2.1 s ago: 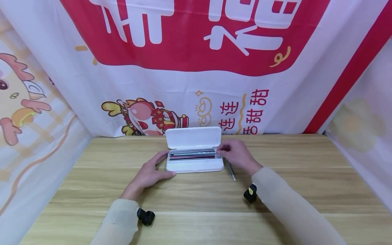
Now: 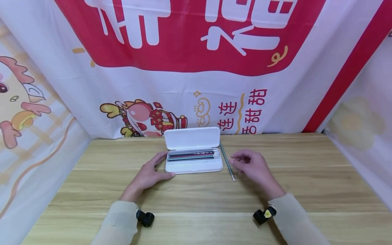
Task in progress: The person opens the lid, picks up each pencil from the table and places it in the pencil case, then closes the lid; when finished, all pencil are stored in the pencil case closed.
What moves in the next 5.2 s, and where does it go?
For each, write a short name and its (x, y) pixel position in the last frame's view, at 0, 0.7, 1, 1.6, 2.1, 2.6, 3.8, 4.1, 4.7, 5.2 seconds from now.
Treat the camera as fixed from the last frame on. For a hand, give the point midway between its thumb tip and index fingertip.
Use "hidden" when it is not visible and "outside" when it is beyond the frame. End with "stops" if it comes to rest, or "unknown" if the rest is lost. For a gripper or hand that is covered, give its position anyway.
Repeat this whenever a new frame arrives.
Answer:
green striped pencil: (227, 162) (227, 162) (227, 162) (228, 161) (229, 154) (229, 151) (227, 136) (217, 136) (195, 156) (193, 158)
right hand: (228, 159) (231, 165) (230, 168) (229, 172) (231, 171) (233, 169) (235, 156) (230, 155) (218, 154) (212, 154)

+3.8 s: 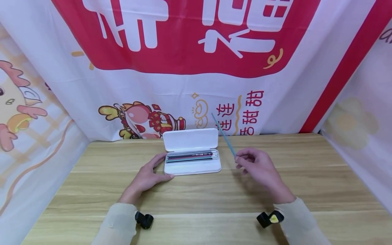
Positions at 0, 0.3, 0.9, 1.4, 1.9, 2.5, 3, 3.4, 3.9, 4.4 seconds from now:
white hinged pencil case: (192, 152) (192, 152) (192, 152) (192, 152) (192, 152) (192, 152) (191, 153) (192, 158) (191, 162) hidden
green striped pencil: (224, 136) (215, 137) (194, 157) (191, 159) (191, 160) (191, 161) (191, 161) (191, 161) hidden hidden
right hand: (233, 157) (228, 156) (216, 155) (211, 155) (209, 157) (216, 142) (210, 142) (216, 140) (211, 155) unknown

